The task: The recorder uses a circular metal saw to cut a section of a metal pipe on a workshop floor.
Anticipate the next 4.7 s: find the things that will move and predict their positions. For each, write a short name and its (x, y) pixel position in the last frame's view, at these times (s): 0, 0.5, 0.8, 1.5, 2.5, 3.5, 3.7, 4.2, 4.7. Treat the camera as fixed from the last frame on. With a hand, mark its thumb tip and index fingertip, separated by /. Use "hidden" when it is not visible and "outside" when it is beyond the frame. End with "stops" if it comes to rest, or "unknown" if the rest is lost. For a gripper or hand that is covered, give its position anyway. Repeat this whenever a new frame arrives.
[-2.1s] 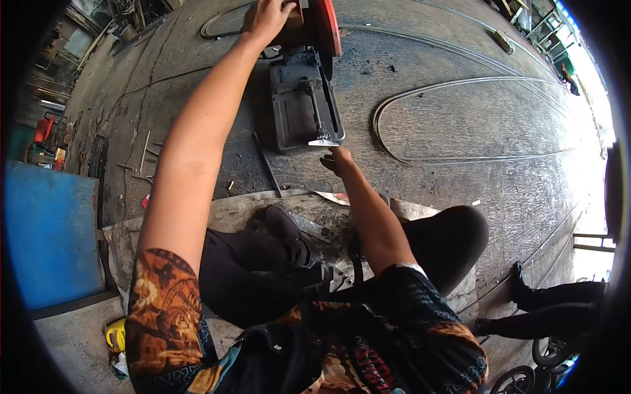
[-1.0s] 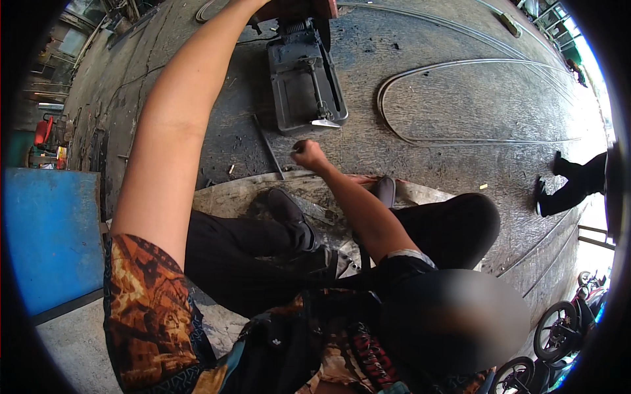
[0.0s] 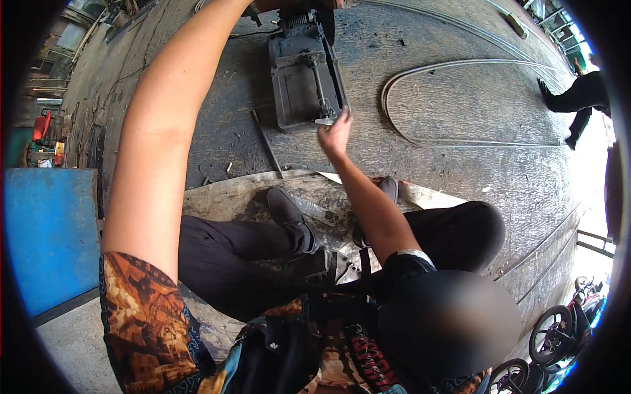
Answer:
right hand: (318, 129)/(338, 111) (330, 126)/(334, 124) (312, 132)/(310, 129) (292, 144)/(289, 143) (323, 92)/(328, 93) (307, 65)/(307, 60) (310, 66)/(310, 63) (310, 65)/(311, 63) (316, 76)/(327, 60)

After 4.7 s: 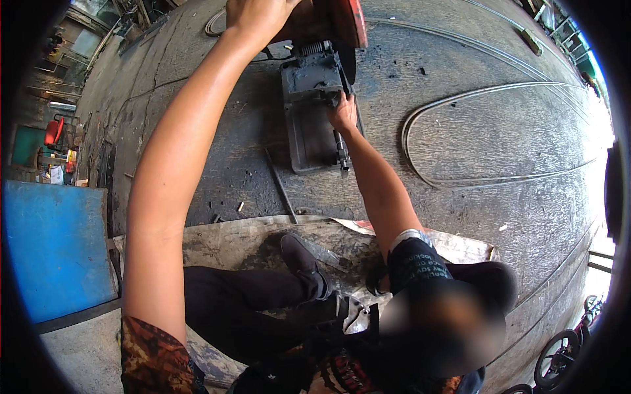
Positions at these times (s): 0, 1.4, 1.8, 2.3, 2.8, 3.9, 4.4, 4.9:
right hand: (331, 109)/(343, 92) (341, 187)/(364, 167) (354, 172)/(357, 163) (369, 174)/(365, 172) (370, 173)/(368, 170) (328, 106)/(329, 96) (327, 102)/(328, 101) (332, 107)/(330, 96)

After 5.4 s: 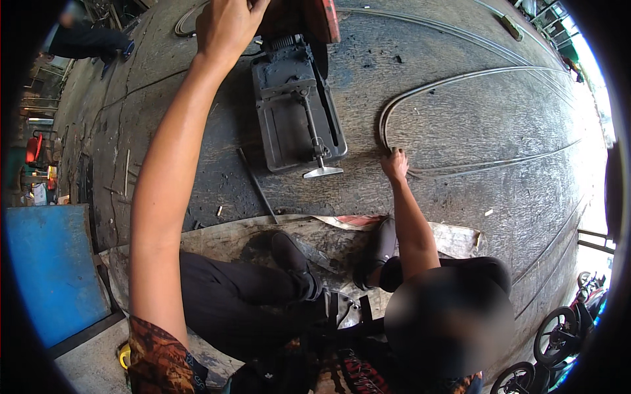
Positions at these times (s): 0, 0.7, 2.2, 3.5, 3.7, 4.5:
bunch of U-bent metal rods: (383, 124) (385, 124) (365, 141) (316, 129) (293, 128) (257, 127)
left hand: outside (289, 97)/(287, 90) (368, 117)/(371, 132) (326, 101)/(319, 114) (307, 103)/(300, 113) (274, 114)/(264, 117)
right hand: (384, 157)/(395, 149) (387, 148)/(393, 148) (434, 177)/(463, 175) (424, 168)/(415, 172) (406, 165)/(396, 170) (363, 161)/(352, 163)

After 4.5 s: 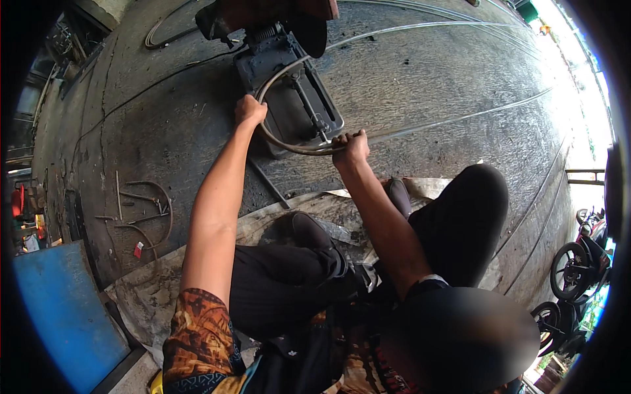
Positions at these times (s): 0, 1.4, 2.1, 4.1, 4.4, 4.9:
bunch of U-bent metal rods: (259, 113) (254, 120) (250, 125) (257, 144) (251, 149) (260, 146)
left hand: (270, 102)/(259, 107) (257, 112)/(252, 114) (256, 115)/(250, 119) (262, 140)/(252, 151) (269, 156)/(265, 169) (268, 153)/(271, 169)
right hand: (365, 129)/(356, 133) (350, 140)/(342, 143) (345, 147)/(337, 151) (350, 106)/(352, 102) (358, 167)/(362, 157) (355, 166)/(361, 161)

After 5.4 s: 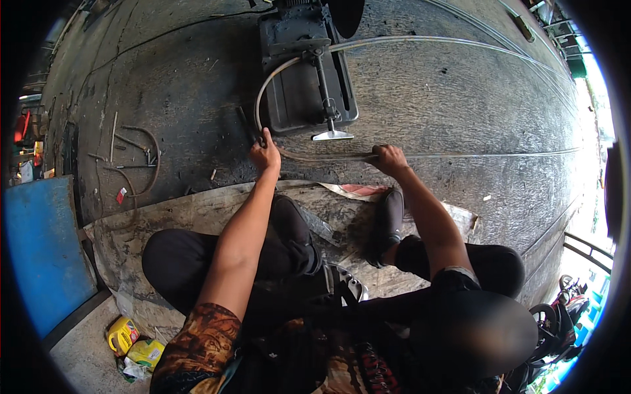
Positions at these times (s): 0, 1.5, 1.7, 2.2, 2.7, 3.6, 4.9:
bunch of U-bent metal rods: (257, 118) (253, 117) (254, 114) (243, 115) (230, 121) (235, 122) (232, 132)
left hand: (264, 128)/(273, 142) (260, 128)/(260, 137) (259, 125)/(265, 134) (247, 123)/(251, 132) (238, 128)/(241, 136) (240, 130)/(243, 139) (304, 142)/(300, 119)
right hand: (365, 161)/(376, 156) (366, 159)/(373, 157) (371, 157)/(373, 157) (368, 161)/(369, 161) (354, 163)/(357, 164) (343, 166)/(352, 160) (325, 133)/(333, 122)

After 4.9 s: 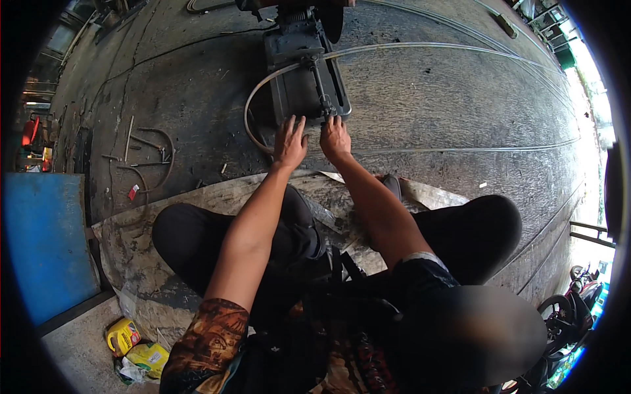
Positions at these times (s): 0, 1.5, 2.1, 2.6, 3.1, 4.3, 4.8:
saw vise screw with silver T-handle: (330, 120) (313, 127) (328, 122) (327, 123) (325, 125) (327, 127) (322, 130)
left hand: (306, 135)/(302, 115) (288, 154)/(286, 132) (300, 159)/(298, 138) (301, 154)/(297, 143) (317, 122)/(311, 136) (316, 126)/(322, 138) (320, 129)/(325, 135)
right hand: (324, 129)/(330, 119) (326, 123)/(316, 126) (324, 120)/(328, 123) (333, 124)/(337, 127) (335, 131)/(336, 130) (325, 126)/(329, 129) (327, 97)/(339, 106)

